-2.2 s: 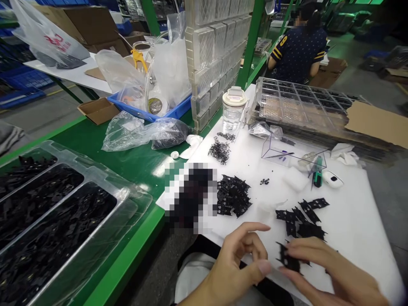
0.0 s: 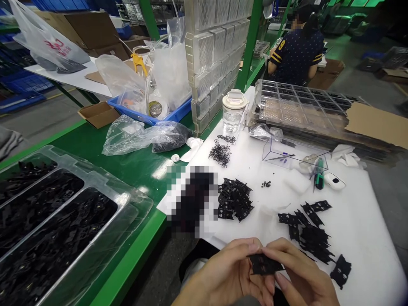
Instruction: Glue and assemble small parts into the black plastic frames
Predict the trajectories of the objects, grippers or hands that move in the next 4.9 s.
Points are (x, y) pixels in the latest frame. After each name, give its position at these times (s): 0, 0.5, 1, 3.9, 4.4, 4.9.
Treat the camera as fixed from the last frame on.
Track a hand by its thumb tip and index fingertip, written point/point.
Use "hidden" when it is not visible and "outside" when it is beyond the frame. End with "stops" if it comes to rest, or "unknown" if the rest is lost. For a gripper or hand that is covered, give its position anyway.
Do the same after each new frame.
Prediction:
black plastic frame: (265, 264) (251, 257) (243, 246) (245, 224) (246, 225) (241, 221)
left hand: (256, 242)/(265, 266) (249, 274)/(255, 236) (230, 247)/(253, 225) (240, 229)/(242, 220) (238, 227)/(241, 220) (231, 218)/(239, 216)
right hand: (277, 270)/(267, 253) (309, 269)/(300, 228) (292, 178)/(283, 176) unknown

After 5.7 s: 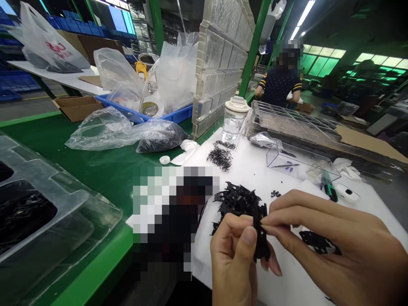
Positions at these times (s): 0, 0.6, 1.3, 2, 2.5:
right hand: (277, 219)/(271, 234) (280, 235)/(267, 232) (272, 225)/(267, 231) (269, 218)/(265, 233) (271, 219)/(265, 230)

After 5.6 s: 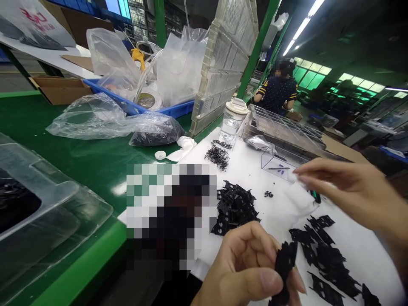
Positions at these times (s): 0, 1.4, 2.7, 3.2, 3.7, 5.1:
black plastic frame: (284, 272) (283, 265) (277, 259) (265, 247) (262, 241) (262, 236)
tiny black part: hidden (275, 183) hidden hidden (272, 230) hidden
left hand: (284, 289)/(269, 266) (279, 270)/(271, 262) (270, 264)/(267, 259) (249, 242)/(260, 248) (251, 237)/(265, 247) (254, 225)/(262, 243)

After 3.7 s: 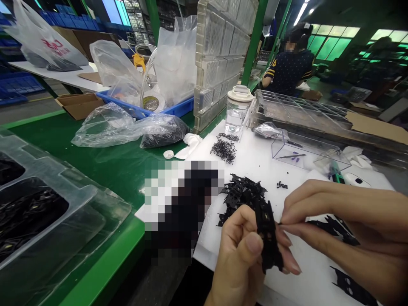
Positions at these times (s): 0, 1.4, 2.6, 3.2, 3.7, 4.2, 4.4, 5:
black plastic frame: (268, 235) (268, 230) (266, 227) (265, 225) (265, 225) (265, 225) (263, 225) (262, 231)
left hand: (255, 232)/(273, 242) (259, 219)/(270, 237) (256, 214)/(266, 233) (256, 212)/(265, 233) (255, 213)/(268, 235) (256, 211)/(266, 233) (257, 211)/(264, 233) (256, 215)/(258, 238)
right hand: (285, 229)/(283, 236) (277, 220)/(278, 239) (276, 218)/(277, 235) (277, 219)/(277, 238) (275, 215)/(276, 236) (274, 216)/(275, 237) (275, 215)/(274, 233) (275, 219)/(276, 237)

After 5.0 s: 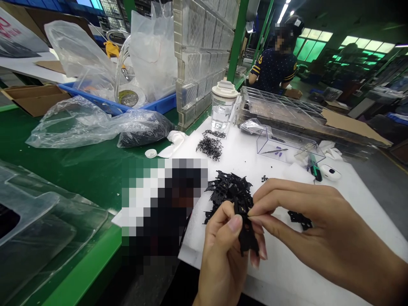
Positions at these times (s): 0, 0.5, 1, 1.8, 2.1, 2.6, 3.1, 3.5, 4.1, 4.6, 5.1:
black plastic frame: (245, 226) (246, 230) (243, 221) (254, 226) (256, 227) (256, 231) (256, 231) (256, 230) (253, 212) stops
left hand: (239, 211)/(242, 233) (242, 213)/(241, 237) (235, 206)/(242, 231) (244, 212)/(255, 228) (245, 214)/(249, 224) (241, 214)/(244, 216) (242, 215)/(244, 221) (242, 213)/(244, 221) (244, 214)/(252, 234) (247, 214)/(253, 236) (247, 214)/(253, 239)
right hand: (257, 214)/(258, 231) (257, 218)/(254, 228) (250, 213)/(251, 224) (253, 227)/(248, 211) (258, 231)/(251, 221) (255, 233)/(259, 233) (258, 235)/(262, 227) (256, 240)/(262, 226) (256, 226)/(253, 218) (255, 224)/(261, 244) (256, 222)/(247, 202)

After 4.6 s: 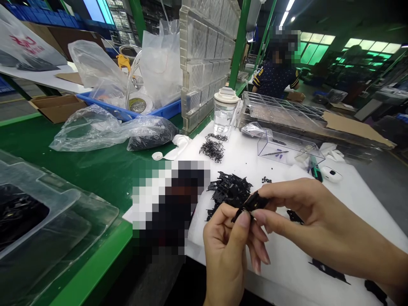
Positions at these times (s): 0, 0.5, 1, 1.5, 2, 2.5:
black plastic frame: (250, 206) (250, 207) (249, 228) (247, 234) (246, 235) (243, 233)
left hand: (245, 210)/(251, 231) (245, 210)/(250, 234) (281, 269)/(258, 251) (280, 272)/(266, 266) (273, 266)/(263, 263) (268, 263)/(260, 256)
right hand: (252, 218)/(258, 237) (253, 217)/(246, 200) (251, 215)/(230, 204) (246, 217)/(226, 217) (245, 221)/(224, 220) (241, 217)/(222, 219)

